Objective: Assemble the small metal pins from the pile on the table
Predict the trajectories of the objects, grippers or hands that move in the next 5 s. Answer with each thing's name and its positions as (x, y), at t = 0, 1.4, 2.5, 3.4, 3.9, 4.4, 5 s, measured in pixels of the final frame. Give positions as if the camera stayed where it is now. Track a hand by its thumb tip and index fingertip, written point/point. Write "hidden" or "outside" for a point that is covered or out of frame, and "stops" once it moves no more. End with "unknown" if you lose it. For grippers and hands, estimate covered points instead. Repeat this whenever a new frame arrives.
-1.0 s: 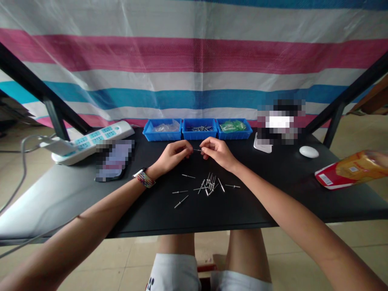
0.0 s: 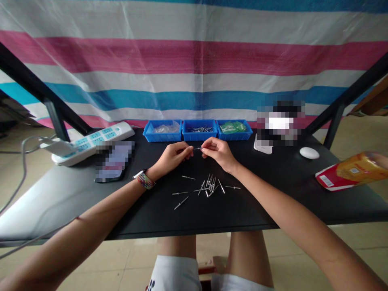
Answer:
small metal pin: (189, 178) (189, 178) hidden (196, 148) (196, 146) (197, 147) (204, 124)
left hand: (195, 148)/(191, 157) (189, 145)/(190, 148) (191, 146)/(192, 151) (195, 149)/(190, 153) (194, 149)/(190, 150) (193, 146)/(189, 153) (190, 144)/(190, 149)
right hand: (200, 150)/(204, 148) (195, 162)/(194, 163) (211, 144)/(206, 145) (198, 151)/(199, 149) (200, 146)/(201, 149) (201, 148)/(203, 148) (210, 134)/(208, 130)

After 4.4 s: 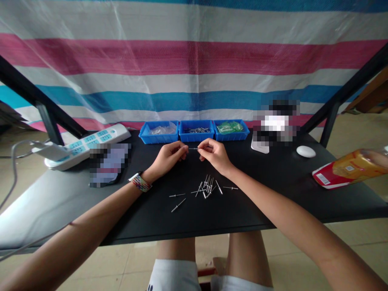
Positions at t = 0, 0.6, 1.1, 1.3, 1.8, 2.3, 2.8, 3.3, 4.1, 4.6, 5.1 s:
small metal pin: (193, 149) (200, 125) hidden hidden hidden hidden hidden hidden hidden hidden hidden
small metal pin: (177, 195) (177, 195) (177, 195) (174, 192) (193, 169) (193, 153) (193, 150) (195, 150) (194, 150) hidden hidden
small metal pin: (178, 205) (178, 205) (178, 205) (178, 205) (178, 205) (178, 205) (178, 205) (178, 205) (178, 205) (178, 205) (186, 176)
left hand: (190, 147)/(186, 155) (186, 145)/(186, 151) (186, 146)/(186, 151) (186, 145)/(187, 151) (186, 146)/(187, 151) (193, 154)/(189, 155) (191, 150)/(186, 158) (194, 157)/(189, 156) (189, 148)/(188, 156) stops
right hand: (197, 150)/(200, 149) (206, 135)/(205, 131) (184, 194)/(175, 204) (182, 196)/(172, 200) (196, 164)/(193, 167) (195, 157)/(192, 154) (196, 152)/(199, 151) (199, 145)/(202, 151) (198, 150)/(202, 150) (202, 145)/(199, 145) (173, 210)/(175, 211)

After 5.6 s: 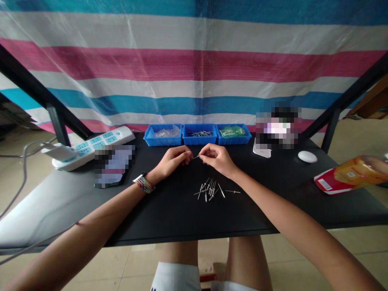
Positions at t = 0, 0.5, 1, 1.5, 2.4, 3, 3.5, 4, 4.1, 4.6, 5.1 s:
small metal pin: (200, 192) (200, 192) (200, 192) (200, 192) (200, 192) (199, 179) (199, 156) (198, 152) (198, 152) (198, 153) (202, 133)
right hand: (198, 158)/(201, 157) (200, 153)/(203, 151) (201, 152)/(204, 153) (201, 153)/(204, 153) (203, 184)/(199, 185) (205, 176)/(204, 178) (203, 155)/(202, 152) (201, 154)/(204, 154) (201, 153)/(204, 153) (201, 156)/(206, 154) (209, 140)/(208, 136)

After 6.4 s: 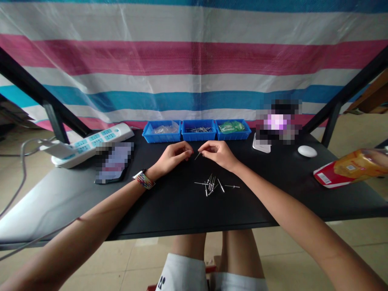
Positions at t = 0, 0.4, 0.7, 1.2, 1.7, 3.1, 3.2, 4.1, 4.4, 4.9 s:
small metal pin: (201, 184) (201, 184) (201, 184) (201, 184) (201, 184) (201, 184) (201, 184) (202, 172) (198, 159) (199, 157)
left hand: (194, 152)/(192, 155) (195, 154)/(192, 155) (194, 151)/(191, 153) (193, 147)/(190, 157) (195, 153)/(191, 153) (194, 158)/(193, 160) (195, 160)/(193, 162) (195, 176)/(194, 176) (197, 165)/(190, 166) (196, 163)/(190, 165)
right hand: (201, 153)/(199, 152) (199, 150)/(202, 150) (198, 152)/(201, 152) (200, 150)/(202, 150) (201, 145)/(203, 149) unknown

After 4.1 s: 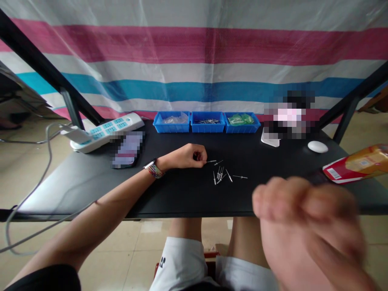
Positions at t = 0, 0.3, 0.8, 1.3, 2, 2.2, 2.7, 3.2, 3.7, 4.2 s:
small metal pin: (210, 162) (207, 149) (208, 147) (210, 142) (208, 143) (207, 143) (217, 115) hidden hidden hidden
small metal pin: (218, 162) (218, 162) (218, 162) (218, 162) (218, 162) (218, 162) (218, 162) (218, 162) (216, 156) (214, 150)
left hand: (203, 165)/(203, 165) (206, 154)/(199, 155) (206, 152)/(199, 154) (208, 147)/(202, 147) (206, 141)/(200, 148) (205, 141)/(200, 149) (204, 140)/(199, 148) (204, 141)/(199, 148) stops

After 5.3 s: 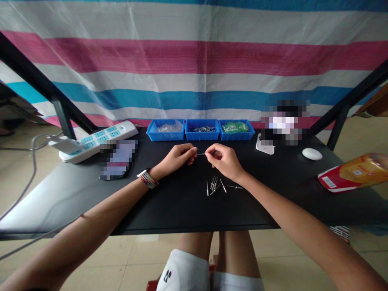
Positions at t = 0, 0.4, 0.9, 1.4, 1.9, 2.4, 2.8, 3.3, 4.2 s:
small metal pin: (201, 154) (203, 152) (201, 154) (206, 139) hidden hidden hidden hidden hidden
left hand: (199, 149)/(195, 158) (201, 154)/(196, 156) (199, 150)/(197, 157) (197, 148)/(194, 158) (198, 150)/(195, 159) (199, 150)/(195, 160) (200, 151)/(195, 161) (203, 158)/(199, 160) (200, 151)/(196, 154)
right hand: (205, 154)/(207, 156) (206, 151)/(209, 156) (204, 158)/(206, 156) (210, 142)/(213, 143) (214, 152)/(211, 153) (214, 187)/(209, 188) (212, 180)/(210, 181) (205, 150)/(209, 151) (206, 148)/(208, 154)

